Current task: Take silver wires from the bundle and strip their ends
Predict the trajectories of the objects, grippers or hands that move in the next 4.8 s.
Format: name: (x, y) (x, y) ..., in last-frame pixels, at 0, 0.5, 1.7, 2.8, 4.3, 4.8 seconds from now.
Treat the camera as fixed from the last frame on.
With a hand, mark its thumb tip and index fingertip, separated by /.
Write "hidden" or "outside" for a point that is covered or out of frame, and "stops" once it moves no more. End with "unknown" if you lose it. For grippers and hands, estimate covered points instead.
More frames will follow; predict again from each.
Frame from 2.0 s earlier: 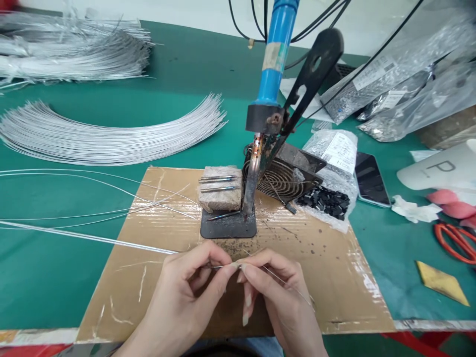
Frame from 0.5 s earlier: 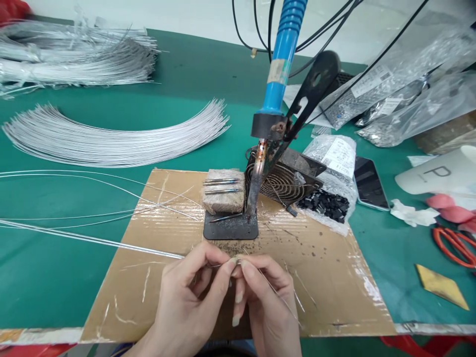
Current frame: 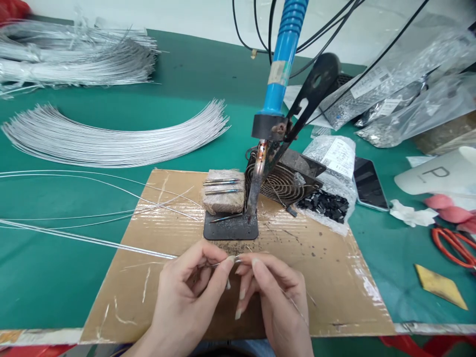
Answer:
left hand: (232, 258)/(229, 274) (229, 260)/(230, 273) (230, 263)/(230, 276) (226, 264)/(226, 276) (178, 150)/(174, 146) (151, 133)/(146, 145)
right hand: (254, 259)/(238, 262) (243, 261)/(236, 265) (246, 265)/(238, 273) (279, 258)/(253, 260) unknown

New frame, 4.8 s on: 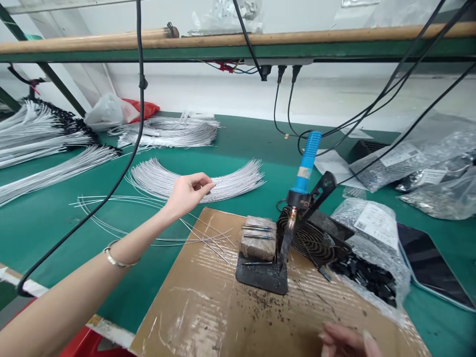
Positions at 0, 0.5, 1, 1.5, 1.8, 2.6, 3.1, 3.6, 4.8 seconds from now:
pair of silver wires: (160, 200) (172, 227) (171, 240) (168, 251) (179, 257) (180, 263) (182, 263) (183, 265) (183, 258)
short thin solder wire: hidden outside (302, 356) outside outside outside outside outside (313, 351)
left hand: (218, 184)/(211, 190) (216, 269)/(205, 281) (212, 277)/(201, 296) (211, 295)/(209, 298) (249, 325)/(250, 345) (257, 299)/(249, 322) (261, 301)/(251, 324) (261, 306)/(251, 330) (255, 311)/(241, 340)

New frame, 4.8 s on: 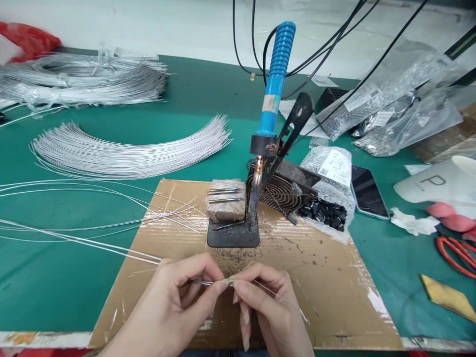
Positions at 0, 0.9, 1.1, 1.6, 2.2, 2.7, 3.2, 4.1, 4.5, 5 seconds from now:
left hand: (224, 276)/(213, 303) (226, 273)/(220, 296) (226, 272)/(223, 294) (229, 267)/(224, 289) (230, 268)/(226, 288) (230, 268)/(227, 289) (233, 269)/(229, 291) (228, 267)/(226, 283) (227, 269)/(225, 285) (227, 270)/(227, 289)
right hand: (237, 280)/(232, 292) (240, 269)/(235, 293) (240, 269)/(235, 289) (243, 267)/(235, 287) (241, 269)/(234, 285) (243, 269)/(234, 283) (244, 267)/(237, 287) (244, 272)/(233, 272) (239, 272)/(231, 276) (241, 271)/(234, 281)

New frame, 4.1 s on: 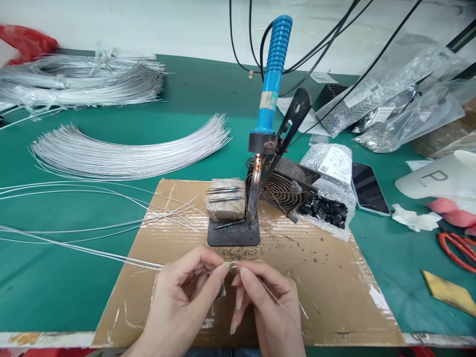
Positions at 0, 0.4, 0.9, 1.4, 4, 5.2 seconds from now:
short thin solder wire: (279, 301) (280, 302) (281, 299) (286, 291) hidden hidden
left hand: (228, 266)/(226, 282) (228, 268)/(226, 284) (228, 269)/(227, 288) (230, 273)/(230, 293) (189, 162)/(187, 157) (141, 233)/(130, 247)
right hand: (244, 270)/(233, 271) (239, 270)/(232, 274) (242, 270)/(234, 280) (244, 274)/(241, 292) unknown

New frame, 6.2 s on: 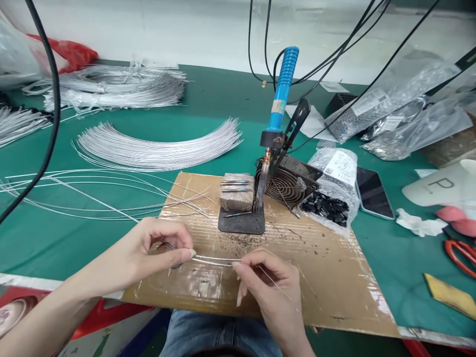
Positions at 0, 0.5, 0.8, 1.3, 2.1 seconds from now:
pair of silver wires: (134, 220) (146, 219) (158, 221) (166, 216) (169, 221)
short thin solder wire: (277, 285) (282, 286) (281, 287) (297, 262) (288, 275)
left hand: (195, 253)/(184, 267) (204, 251)/(197, 262) (232, 264)/(235, 267) (242, 243)/(236, 258) (244, 246)/(238, 260)
right hand: (235, 263)/(239, 277) (242, 262)/(244, 283) (244, 258)/(244, 278) (302, 246)/(267, 247) (255, 248)/(247, 243)

